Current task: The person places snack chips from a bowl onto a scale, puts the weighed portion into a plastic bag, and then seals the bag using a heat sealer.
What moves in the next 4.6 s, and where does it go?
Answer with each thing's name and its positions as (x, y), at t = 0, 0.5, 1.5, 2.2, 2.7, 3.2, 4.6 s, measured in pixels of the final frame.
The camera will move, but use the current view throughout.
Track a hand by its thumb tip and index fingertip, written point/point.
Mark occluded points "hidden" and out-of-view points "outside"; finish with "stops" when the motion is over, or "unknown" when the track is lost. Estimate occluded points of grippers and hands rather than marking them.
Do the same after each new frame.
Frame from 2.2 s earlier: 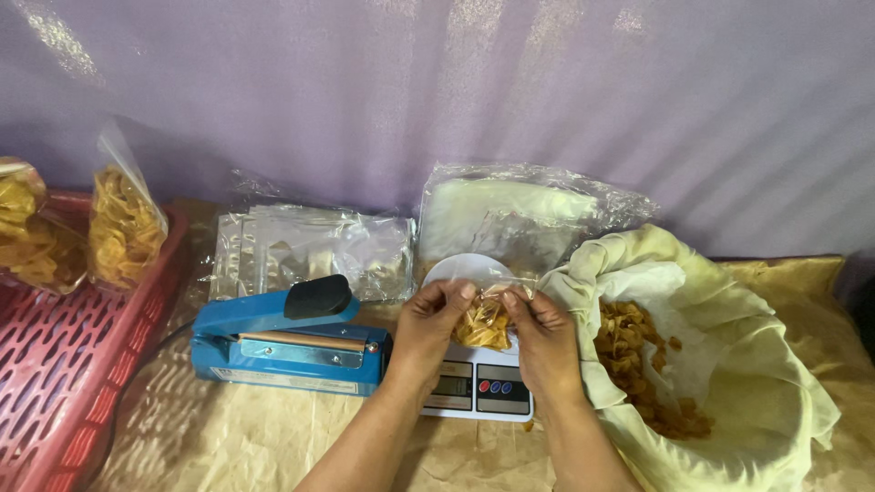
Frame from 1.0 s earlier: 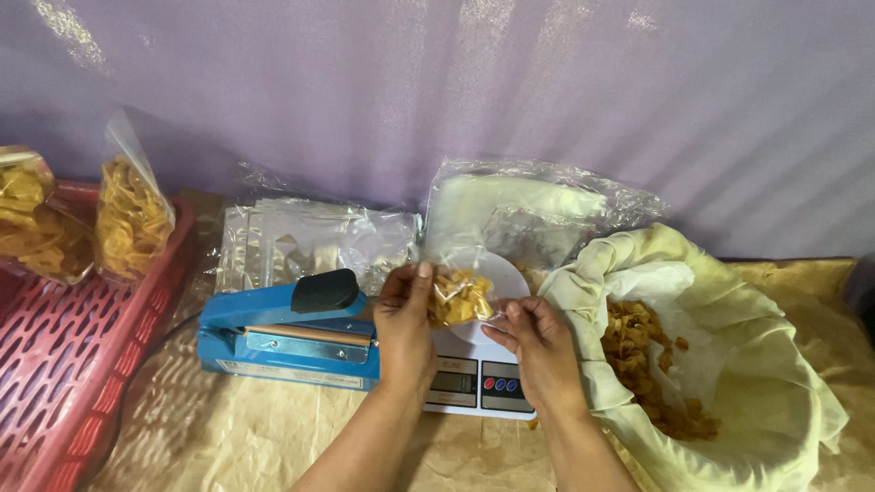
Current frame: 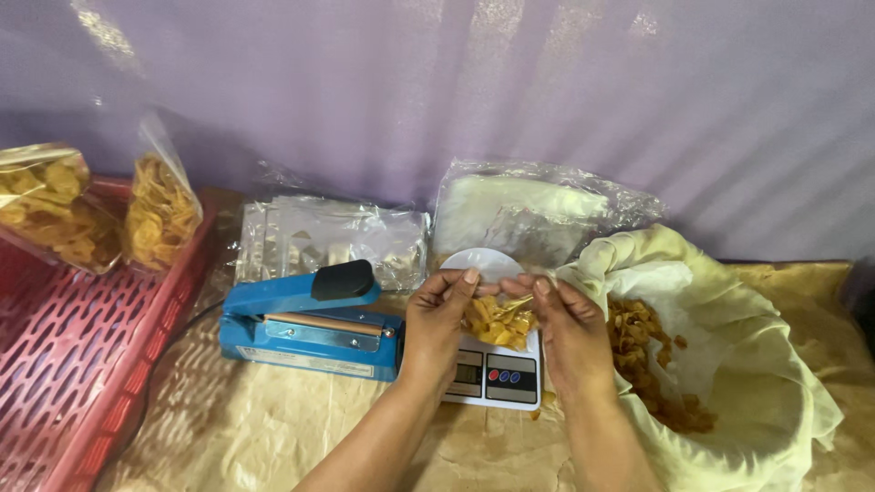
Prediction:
small clear bag of chips: (498, 313) (492, 329) (468, 325) (318, 337) (309, 327) (306, 317) (326, 323)
left hand: (470, 275)/(480, 281) (467, 294)/(472, 295) (424, 303)/(430, 300) (302, 381)/(303, 355) (289, 346)/(295, 326) (308, 343)/(289, 329) (327, 344)/(297, 320)
right hand: (541, 288)/(526, 281) (535, 299)/(515, 291) (498, 291)/(483, 287) (344, 352)/(305, 336) (344, 354)/(310, 348) (344, 346)/(318, 315) (329, 317)/(306, 274)

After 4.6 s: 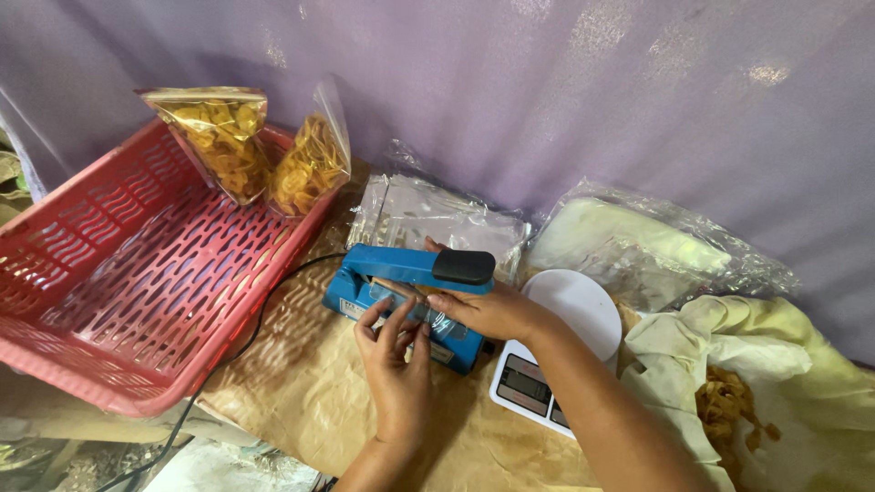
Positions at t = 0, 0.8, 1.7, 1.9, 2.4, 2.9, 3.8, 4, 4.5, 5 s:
small clear bag of chips: (428, 306) (420, 305) (428, 298) (429, 300) (430, 299) (431, 300) (411, 299) (405, 297) (412, 301) (416, 304)
left hand: (424, 326)/(405, 296) (423, 330)/(382, 294) (427, 332)/(385, 295) (429, 332)/(387, 296) (428, 331)/(387, 295) (430, 333)/(387, 296) (431, 335)/(388, 298) (430, 335)/(386, 299) (427, 335)/(380, 301) (427, 335)/(401, 302)
right hand: (432, 302)/(421, 256) (395, 287)/(393, 241) (492, 362)/(498, 347) (493, 363)/(499, 348) (506, 365)/(506, 345) (497, 362)/(501, 348) (420, 314)/(397, 284) (420, 312)/(397, 282) (423, 313)/(413, 267) (422, 330)/(411, 272)

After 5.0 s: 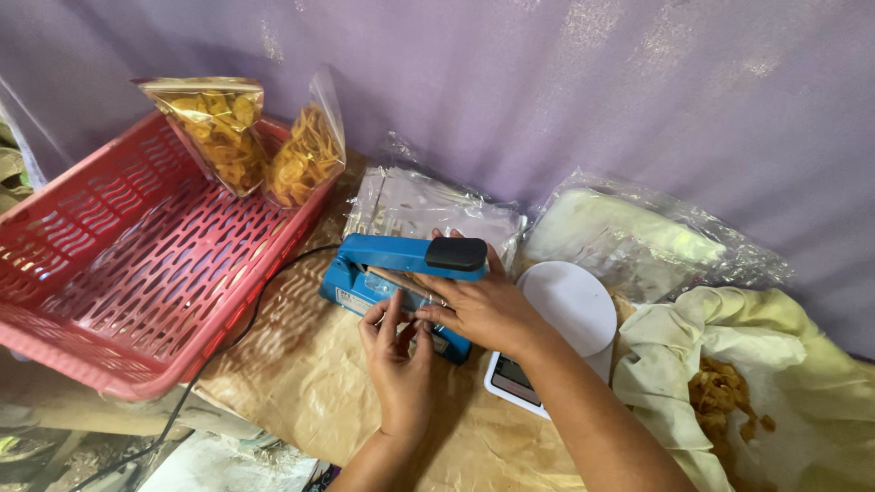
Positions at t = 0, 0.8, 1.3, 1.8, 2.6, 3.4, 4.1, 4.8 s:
right hand: (423, 317)/(412, 259) (418, 288)/(421, 236) (428, 279)/(429, 220) (427, 290)/(444, 219) (434, 319)/(427, 293) (443, 336)/(438, 307) (444, 320)/(436, 299) (455, 322)/(451, 290)

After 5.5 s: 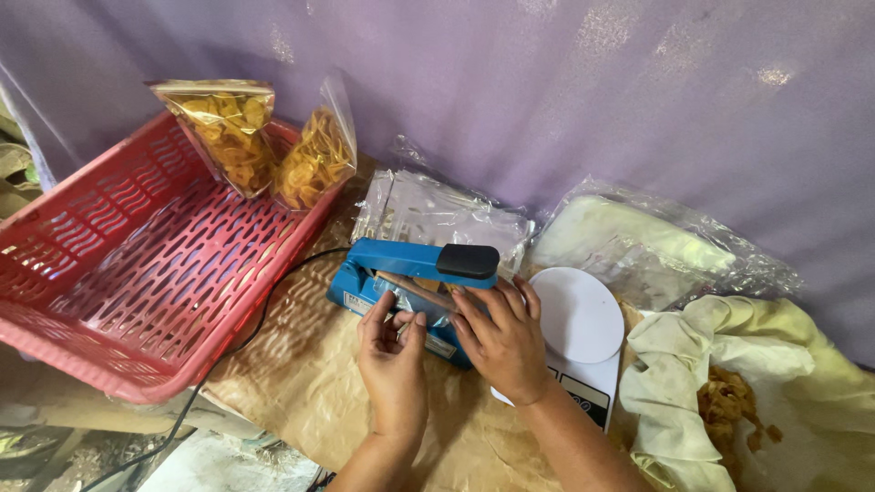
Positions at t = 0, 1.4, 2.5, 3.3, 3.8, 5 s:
left hand: (421, 318)/(392, 290) (428, 325)/(389, 293) (425, 326)/(382, 292) (427, 329)/(393, 301) (416, 314)/(409, 306) (430, 320)/(416, 310)
right hand: (455, 319)/(456, 291) (452, 326)/(430, 290) (476, 317)/(477, 295) (471, 319)/(469, 293) (498, 310)/(472, 294) (475, 291)/(465, 261)

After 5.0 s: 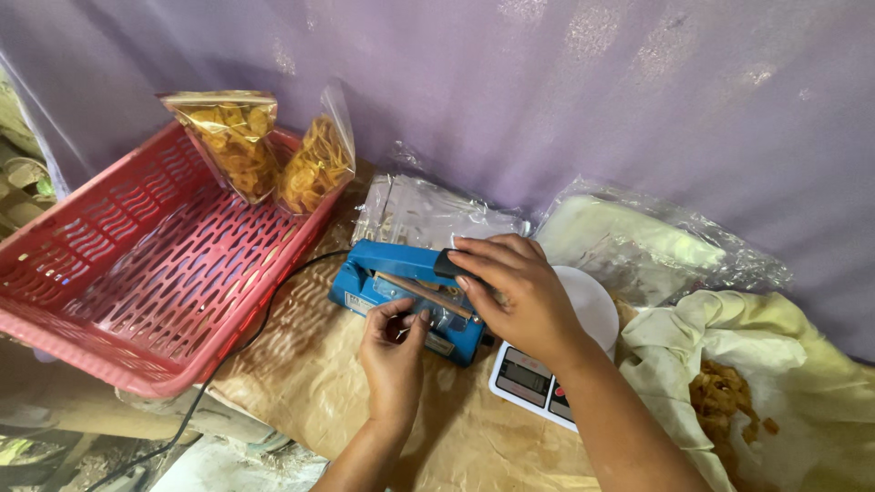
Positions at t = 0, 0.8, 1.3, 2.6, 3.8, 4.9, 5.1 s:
small clear bag of chips: (428, 295) (432, 291) (434, 289) (421, 278) (399, 252) (399, 262) (402, 268)
blue heat sealer: (412, 297) (409, 291) (409, 291) (403, 292) (391, 282) stops
left hand: (425, 314)/(411, 305) (419, 312)/(406, 303) (421, 313)/(407, 303) (394, 302)/(387, 290) (364, 276)/(355, 264) (372, 289)/(363, 276) (376, 295)/(367, 282)
right hand: (461, 281)/(451, 253) (489, 351)/(494, 336) (492, 350)/(497, 336) (444, 362)/(486, 300) (464, 338)/(465, 313) (433, 370)/(474, 310) (431, 365)/(470, 301)

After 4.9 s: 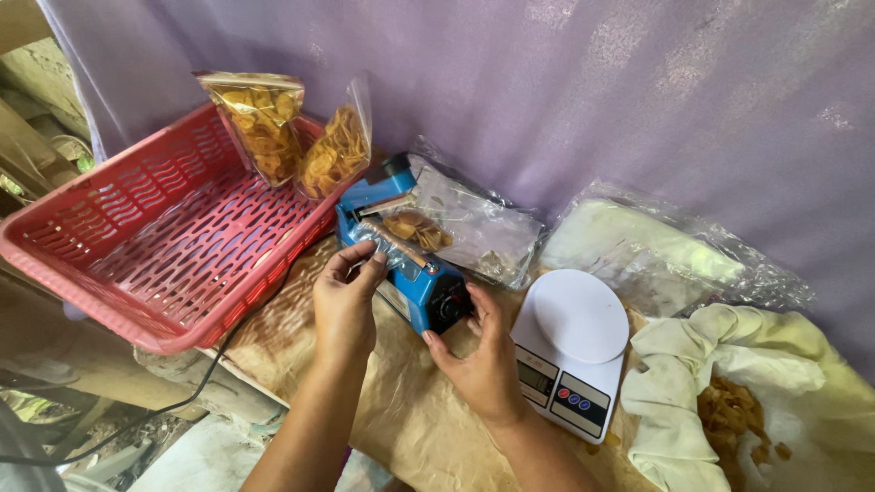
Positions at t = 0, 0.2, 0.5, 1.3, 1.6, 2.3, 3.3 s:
small clear bag of chips: (407, 235) (409, 241) (417, 266) (395, 256) stops
blue heat sealer: (398, 256) (398, 257) (396, 266) (376, 262) (376, 262) (369, 252) (378, 254)
left hand: (379, 257)/(372, 245) (382, 263)/(375, 252) (393, 274)/(384, 263) (392, 284)/(377, 260) (399, 283)/(379, 262) (400, 282)/(380, 261) (408, 280)/(403, 272)
right hand: (428, 337)/(473, 283) (427, 334)/(470, 275) (417, 334)/(460, 270) (441, 294)/(458, 240) (423, 279)/(412, 253) (432, 264)/(418, 239) (448, 269)/(429, 249)

